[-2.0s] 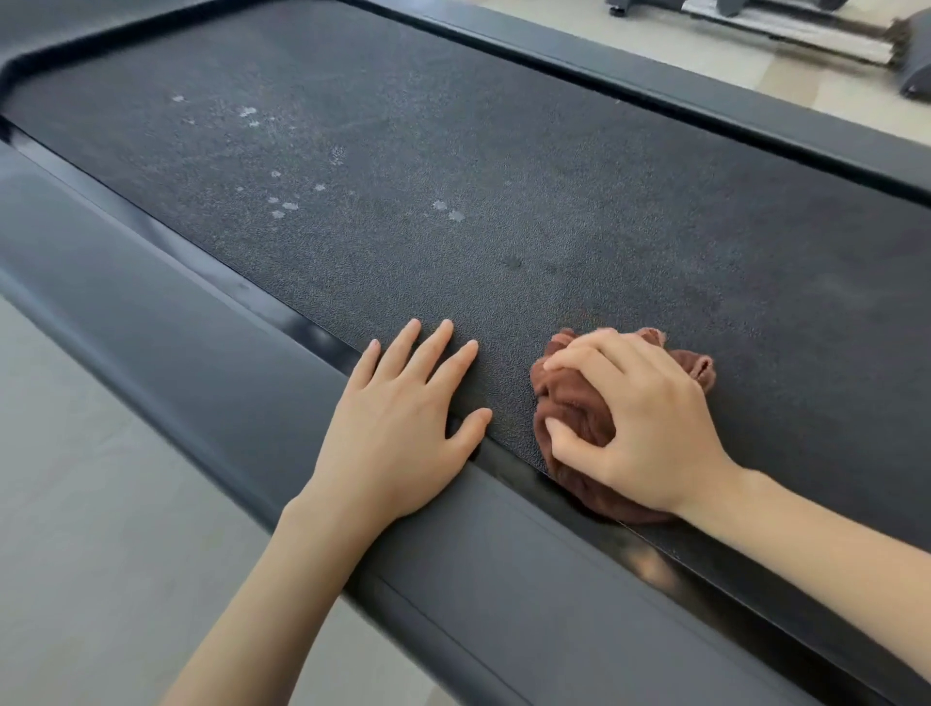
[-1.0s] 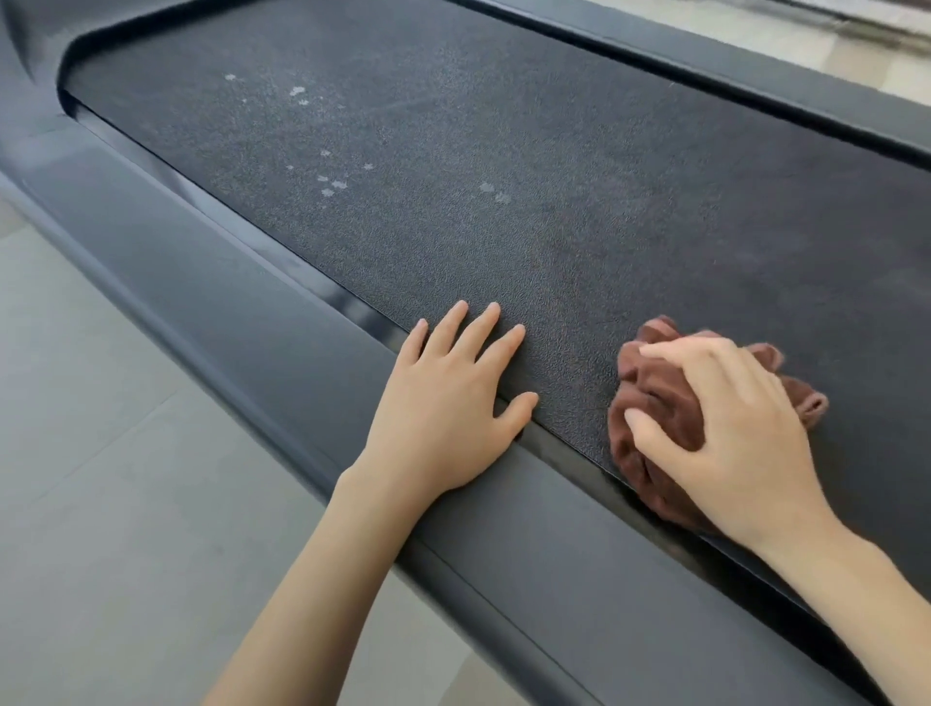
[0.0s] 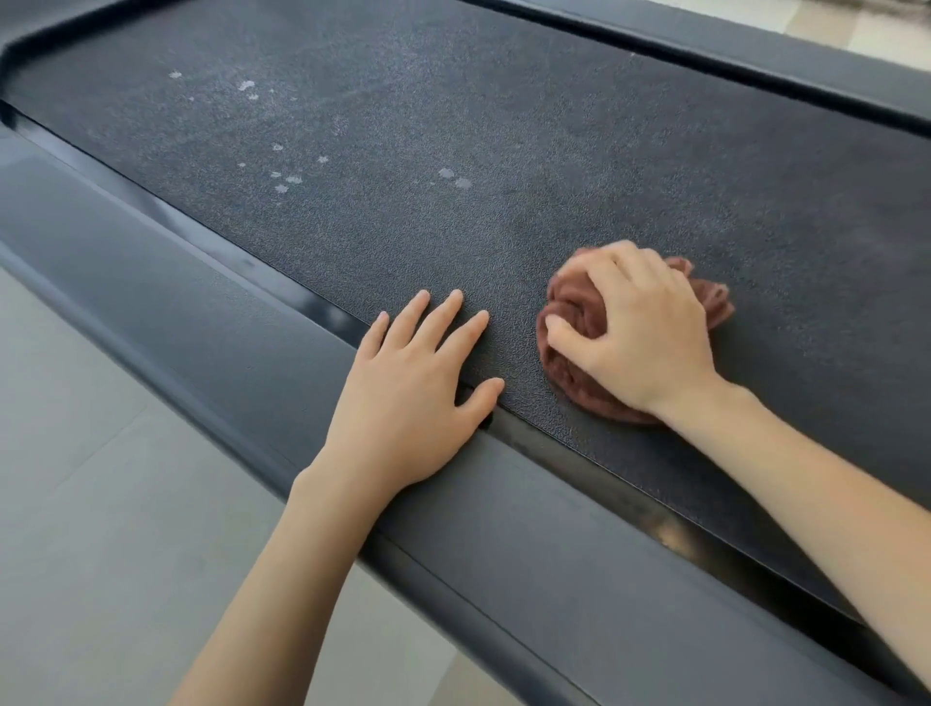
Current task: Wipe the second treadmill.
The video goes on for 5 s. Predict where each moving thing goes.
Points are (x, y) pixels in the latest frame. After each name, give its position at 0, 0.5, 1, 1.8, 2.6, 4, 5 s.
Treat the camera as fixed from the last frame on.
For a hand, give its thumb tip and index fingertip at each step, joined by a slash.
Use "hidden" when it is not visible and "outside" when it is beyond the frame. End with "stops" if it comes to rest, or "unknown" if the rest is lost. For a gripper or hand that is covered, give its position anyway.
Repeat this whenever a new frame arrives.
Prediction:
brown cleaning cloth: (623, 335) (577, 269) (667, 421) (723, 399) (464, 153) (286, 207) (283, 175)
left hand: (500, 373)/(487, 295) (493, 369)/(481, 300) (458, 350)/(441, 289) (481, 367)/(462, 299) (267, 235)/(289, 200) (201, 200)/(214, 149) (155, 168)/(162, 131)
right hand: (548, 314)/(565, 281) (513, 252)/(537, 213) (587, 426)/(589, 370) (670, 433)/(639, 367) (407, 154)/(416, 131) (237, 208)/(257, 178) (246, 187)/(253, 161)

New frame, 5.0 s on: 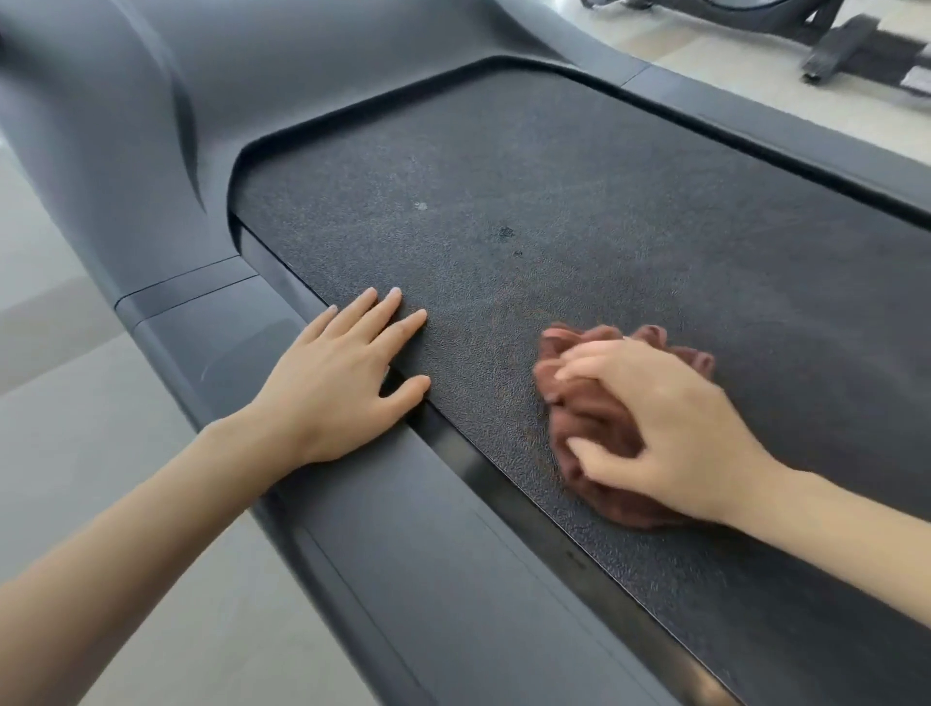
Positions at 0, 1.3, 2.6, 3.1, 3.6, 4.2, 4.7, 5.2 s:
brown cleaning cloth: (618, 422) (499, 272) (550, 395) (480, 217) (473, 263) (454, 341) (444, 151) (344, 239)
left hand: (434, 367)/(427, 298) (335, 309)/(356, 258) (392, 362)/(386, 293) (291, 234)/(319, 198) (300, 235)/(321, 192) (288, 243)/(314, 198) (244, 203)/(287, 178) (238, 206)/(241, 175)
right hand: (567, 432)/(557, 376) (441, 242)/(466, 218) (483, 403)/(476, 358) (425, 195)/(444, 171) (418, 244)/(446, 210) (394, 317)/(450, 289) (391, 132)/(430, 115) (296, 239)/(328, 208)

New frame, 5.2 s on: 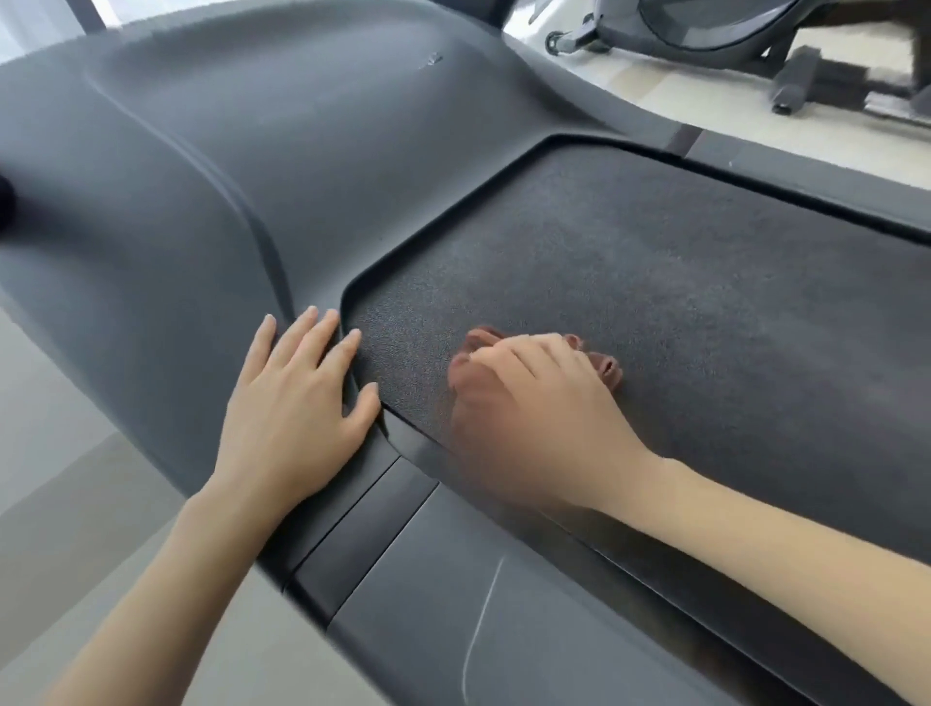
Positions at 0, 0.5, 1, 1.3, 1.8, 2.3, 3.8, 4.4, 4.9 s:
brown cleaning cloth: (521, 410) (475, 350) (491, 424) (489, 520) outside outside hidden hidden hidden
left hand: (375, 383)/(351, 331) (359, 367)/(324, 315) (378, 436)/(348, 359) (294, 581)/(295, 483) outside unknown
right hand: (471, 425)/(479, 366) (412, 346)/(433, 296) (435, 444)/(437, 384) (430, 549)/(389, 467) outside outside unknown

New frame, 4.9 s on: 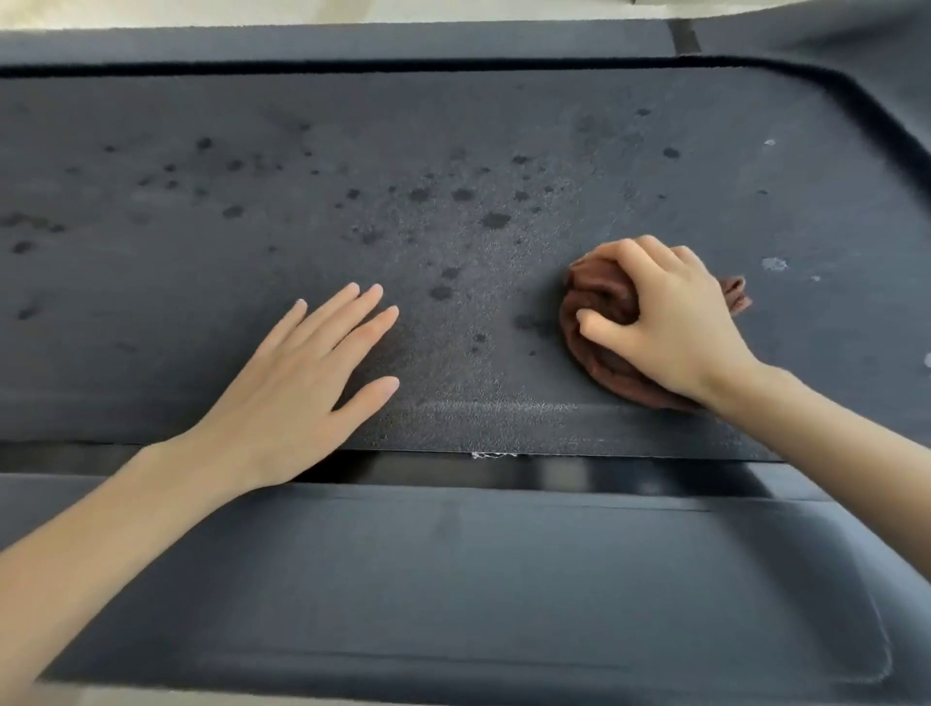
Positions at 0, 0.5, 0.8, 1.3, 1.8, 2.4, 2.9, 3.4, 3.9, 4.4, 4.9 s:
brown cleaning cloth: (640, 329) (448, 479) (674, 408) (560, 343) (491, 391) (335, 412) (359, 402) (364, 405) (412, 290) (469, 301) (572, 406)
left hand: (392, 376)/(394, 300) (337, 408)/(335, 319) (331, 418)/(336, 320) (410, 331)/(406, 257) (364, 343)/(379, 280) (273, 343)/(312, 304) (278, 356)/(305, 308) (261, 349)/(295, 313) (294, 389)/(338, 356) (300, 391)/(342, 359) (403, 374)/(427, 300)
right hand: (577, 312)/(591, 277) (371, 492)/(398, 440) (597, 384)/(628, 341) (507, 334)/(515, 286) (450, 407)/(444, 351) (300, 468)/(280, 417) (316, 442)/(314, 389) (336, 441)/(327, 378) (361, 268)/(386, 232) (410, 272)/(444, 240) (518, 393)/(548, 345)

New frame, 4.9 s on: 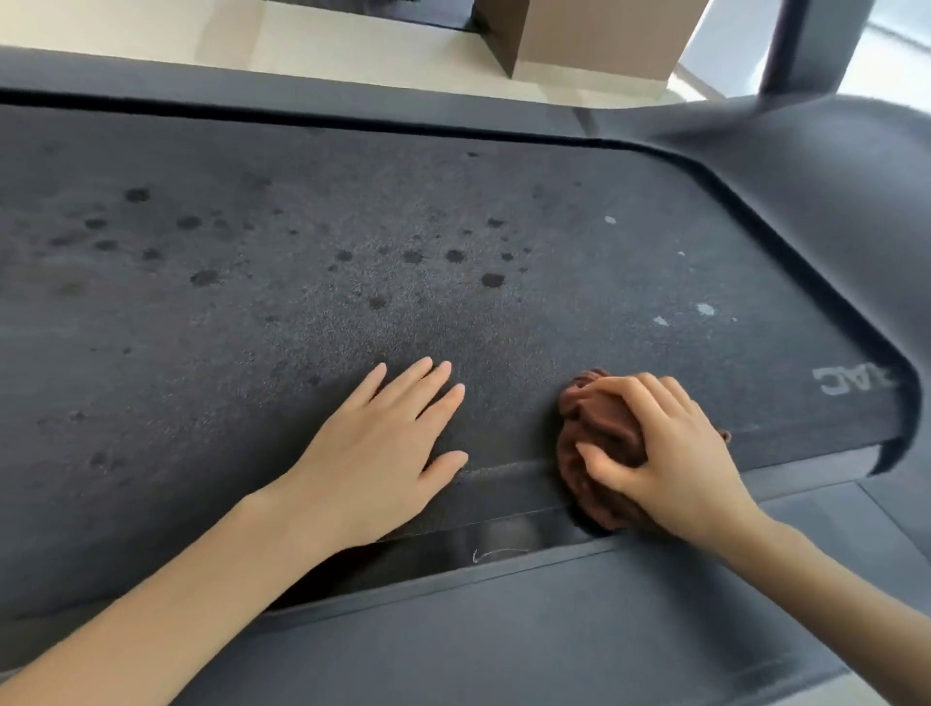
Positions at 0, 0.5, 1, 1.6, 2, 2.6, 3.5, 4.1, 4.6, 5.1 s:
brown cleaning cloth: (626, 448) (673, 329) (851, 383) (699, 351) (837, 367) (621, 397) (252, 485) (281, 418) (267, 506) (105, 520)
left hand: (470, 442)/(468, 365) (572, 383)/(523, 325) (615, 379)/(566, 318) (600, 393)/(548, 347) (589, 394)/(545, 349) (372, 485)/(335, 415) outside outside outside outside
right hand: (579, 444)/(583, 396) (625, 296)/(653, 277) (813, 343)/(830, 320) (664, 342)/(664, 300) (790, 329)/(815, 311) (578, 396)/(563, 346) (179, 501)/(191, 425) (212, 416)/(237, 357) (270, 544)/(212, 496) (51, 590)/(33, 511)

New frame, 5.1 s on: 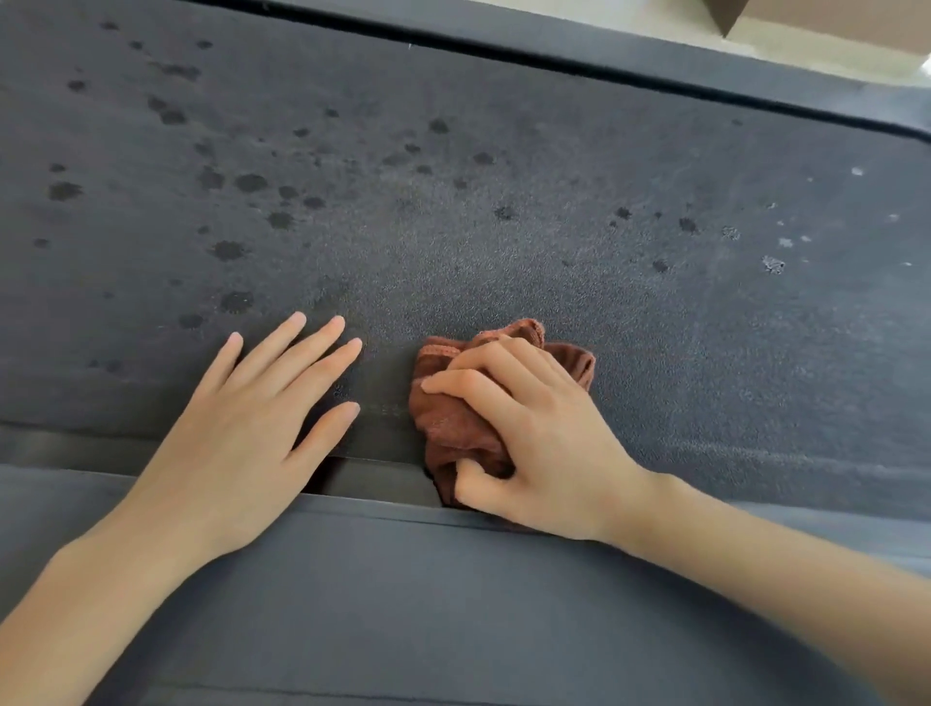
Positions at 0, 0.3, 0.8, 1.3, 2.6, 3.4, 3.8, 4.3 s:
brown cleaning cloth: (492, 410) (629, 424) (530, 355) (329, 294) (233, 357) (81, 329) (60, 339) (548, 378)
left hand: (351, 402)/(362, 336) (361, 405)/(358, 349) (302, 414)/(324, 352) (243, 425)/(251, 358) outside outside outside (213, 333)/(263, 278)
right hand: (458, 454)/(434, 389) (603, 430)/(563, 374) (476, 383)/(463, 309) (244, 321)/(239, 256) (157, 393)/(153, 337) outside/(26, 274) outside (498, 341)/(525, 307)

